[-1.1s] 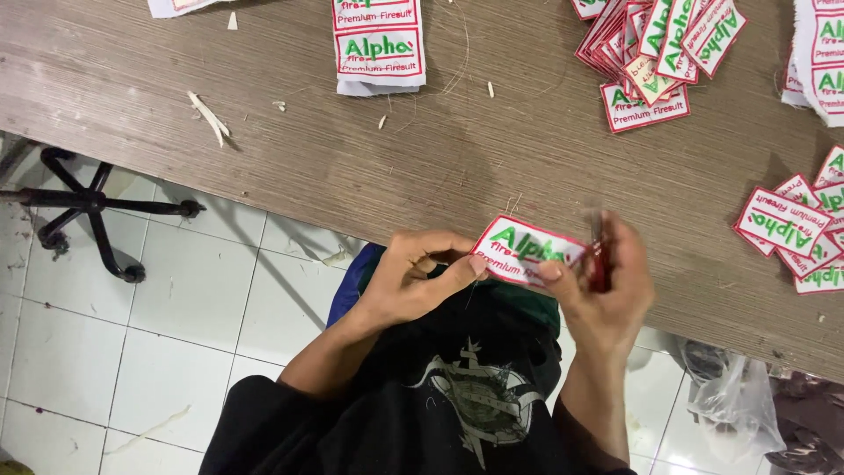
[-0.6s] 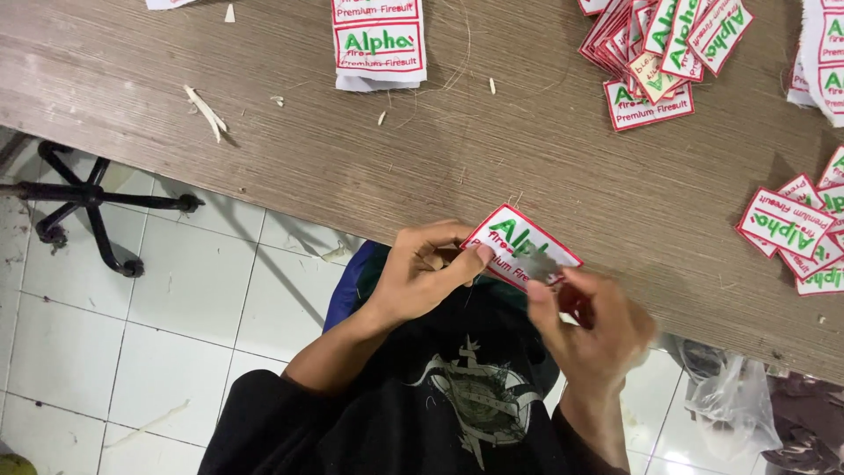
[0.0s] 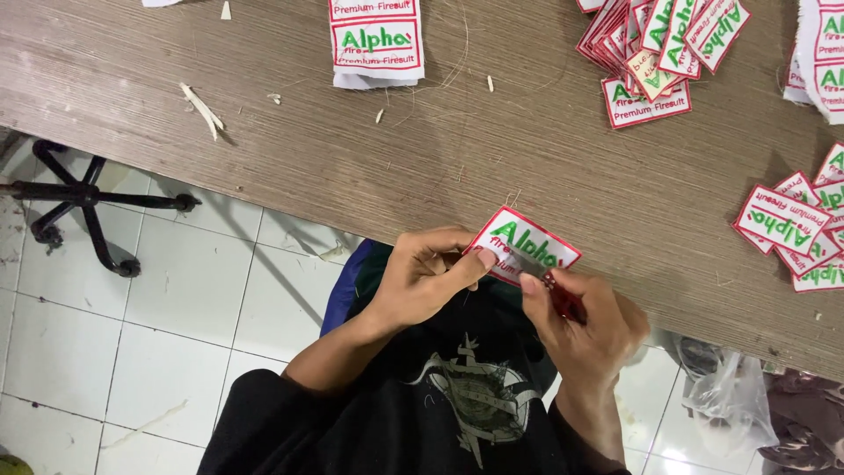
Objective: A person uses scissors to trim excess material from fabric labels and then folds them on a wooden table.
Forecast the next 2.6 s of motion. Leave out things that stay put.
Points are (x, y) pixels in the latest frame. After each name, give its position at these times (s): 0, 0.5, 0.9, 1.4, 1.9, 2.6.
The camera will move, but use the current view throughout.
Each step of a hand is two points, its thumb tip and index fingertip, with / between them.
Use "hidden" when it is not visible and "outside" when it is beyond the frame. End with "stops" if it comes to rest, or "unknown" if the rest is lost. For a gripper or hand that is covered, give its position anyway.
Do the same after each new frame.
white Alpha fabric label with red border: (522, 248) (532, 240) (519, 220) (518, 212) (518, 214) (506, 219)
red-handled thread snips: (551, 284) (599, 255) (559, 271) (539, 269) (543, 273) (536, 270)
left hand: (488, 258)/(496, 256) (506, 265)/(506, 243) (491, 244)/(489, 223) (489, 245)/(487, 222) (490, 249)/(487, 225) (490, 249)/(481, 210)
right hand: (529, 273)/(558, 271) (552, 253)/(554, 268) (532, 274)/(560, 272) (520, 269)/(548, 269) (520, 275)/(550, 273) (521, 271)/(530, 275)

